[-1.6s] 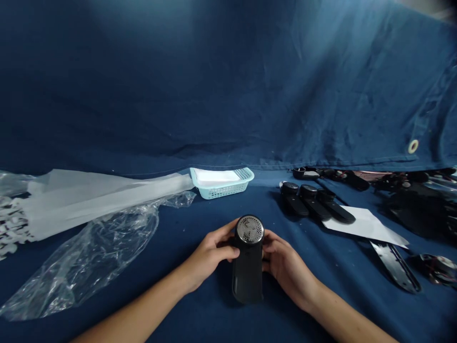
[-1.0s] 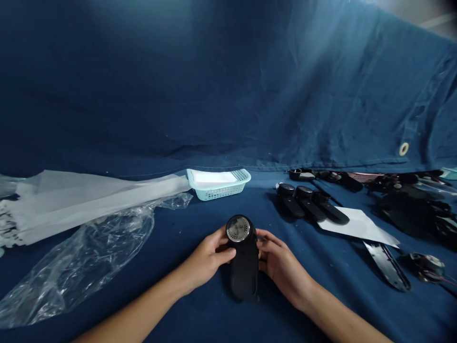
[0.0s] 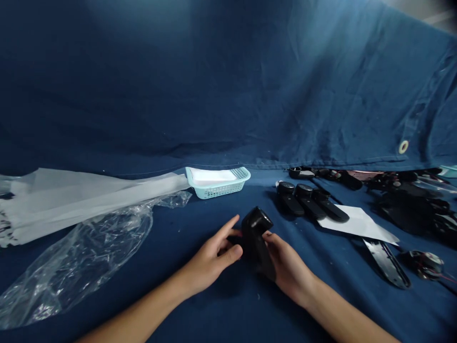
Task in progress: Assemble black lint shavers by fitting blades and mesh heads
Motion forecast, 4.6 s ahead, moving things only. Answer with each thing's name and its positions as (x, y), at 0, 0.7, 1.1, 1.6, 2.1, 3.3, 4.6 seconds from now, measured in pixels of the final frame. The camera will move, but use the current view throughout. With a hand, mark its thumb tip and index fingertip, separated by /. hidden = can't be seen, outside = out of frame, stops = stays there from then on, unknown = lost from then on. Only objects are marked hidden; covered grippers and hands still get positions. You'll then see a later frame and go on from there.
black lint shaver with silver mesh head: (259, 244) (224, 256) (221, 256) (221, 259) (223, 256) (268, 245) (254, 255)
left hand: (241, 247)/(238, 218) (238, 241)/(221, 210) (233, 232)/(221, 219) (235, 235)/(225, 221) (224, 225)/(229, 225) (238, 247)/(239, 231) (252, 245)/(250, 221)
right hand: (262, 236)/(255, 237) (252, 260)/(242, 231) (252, 253)/(242, 235) (249, 251)/(241, 237) (243, 255)/(236, 244) (266, 232)/(251, 237) (254, 283)/(249, 249)

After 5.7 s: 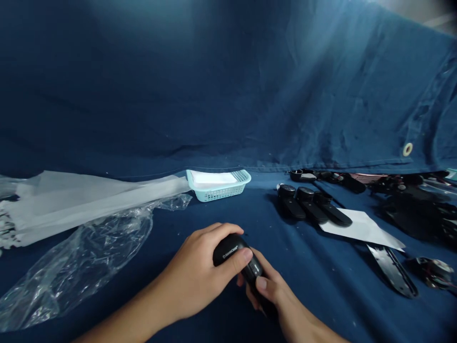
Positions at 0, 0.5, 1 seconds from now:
left hand: (249, 249)/(249, 234) (239, 268)/(248, 256) (240, 269)/(247, 252)
right hand: (253, 276)/(236, 249) (249, 290)/(239, 248) (252, 291)/(238, 249)

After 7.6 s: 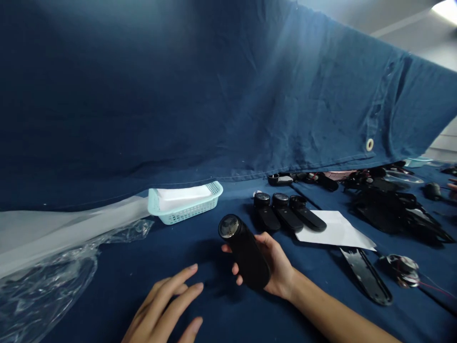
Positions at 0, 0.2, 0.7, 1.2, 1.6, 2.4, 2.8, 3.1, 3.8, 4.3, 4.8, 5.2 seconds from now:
black lint shaver with silver mesh head: (246, 252) (244, 256) (265, 253) (274, 248) (274, 253) (274, 255) (275, 256) (276, 259) (277, 263) (274, 261) stops
left hand: (190, 315)/(203, 287) (204, 292)/(211, 261) (253, 233)/(254, 219) (273, 261)/(265, 224) (278, 277)/(265, 225) (281, 282)/(267, 231) (283, 278)/(269, 233) (286, 281)/(270, 235) (286, 287)/(272, 238) (278, 270)/(265, 230) (278, 268)/(265, 231) (278, 266)/(265, 231)
right hand: (254, 235)/(229, 240) (252, 237)/(228, 246) (271, 242)/(252, 232) (280, 251)/(270, 220) (282, 257)/(269, 225) (281, 258)/(267, 228) (281, 261)/(265, 230) (282, 249)/(265, 231) (280, 244)/(266, 232) (279, 253)/(261, 232) stops

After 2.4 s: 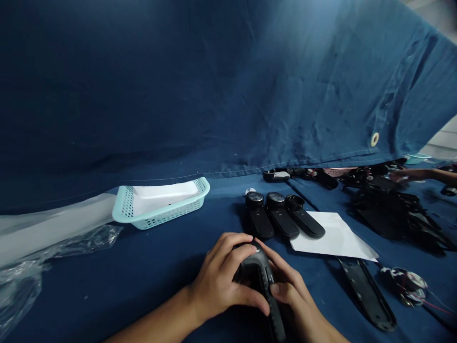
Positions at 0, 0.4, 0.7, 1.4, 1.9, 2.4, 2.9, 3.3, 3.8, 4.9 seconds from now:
black lint shaver with silver mesh head: (264, 283) (266, 285) (267, 290) (268, 295) (265, 289) (263, 287) (264, 288) (264, 289) (262, 290) (261, 282)
left hand: (271, 324)/(258, 253) (274, 316)/(259, 256) (279, 322)/(261, 259) (278, 331)/(263, 261) (269, 309)/(255, 247) (268, 307)/(255, 248) (269, 304)/(255, 248) (269, 302)/(256, 248) (271, 312)/(257, 251) (269, 306)/(258, 242)
right hand: (273, 287)/(258, 243) (273, 290)/(255, 244) (276, 276)/(256, 247) (272, 268)/(257, 246) (271, 277)/(251, 247) (270, 280)/(251, 247) (270, 279)/(250, 248) (270, 278)/(251, 248) (271, 287)/(254, 245) (270, 287)/(264, 239)

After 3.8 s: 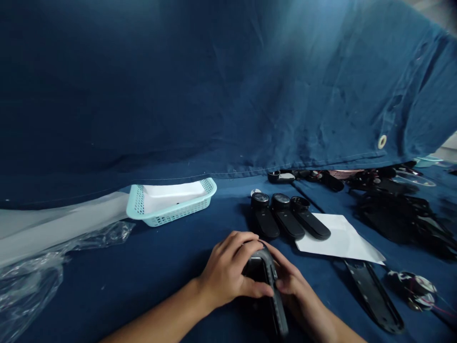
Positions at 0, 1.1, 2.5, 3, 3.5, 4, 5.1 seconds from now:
black lint shaver with silver mesh head: (269, 285) (268, 277) (271, 273) (274, 275) (274, 273) (276, 275) (270, 270)
left hand: (278, 305)/(264, 247) (275, 300)/(265, 239) (271, 336)/(256, 233) (269, 333)/(266, 247) (270, 333)/(265, 244) (274, 335)/(274, 252) (273, 327)/(260, 229)
right hand: (277, 282)/(260, 243) (277, 282)/(270, 236) (282, 275)/(277, 237) (285, 282)/(280, 238) (283, 279)/(279, 237) (288, 268)/(276, 234) (282, 265)/(270, 232)

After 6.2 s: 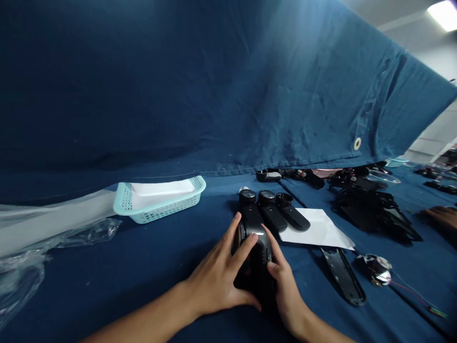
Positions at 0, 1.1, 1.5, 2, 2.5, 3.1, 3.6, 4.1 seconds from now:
left hand: (259, 316)/(254, 237) (255, 308)/(252, 232) (255, 320)/(249, 231) (255, 320)/(250, 235) (254, 314)/(262, 252) (254, 310)/(263, 247) (254, 311)/(254, 241) (256, 317)/(255, 239)
right hand: (270, 258)/(262, 228) (267, 256)/(265, 230) (267, 256)/(265, 230) (267, 255)/(268, 227) (271, 250)/(268, 226) stops

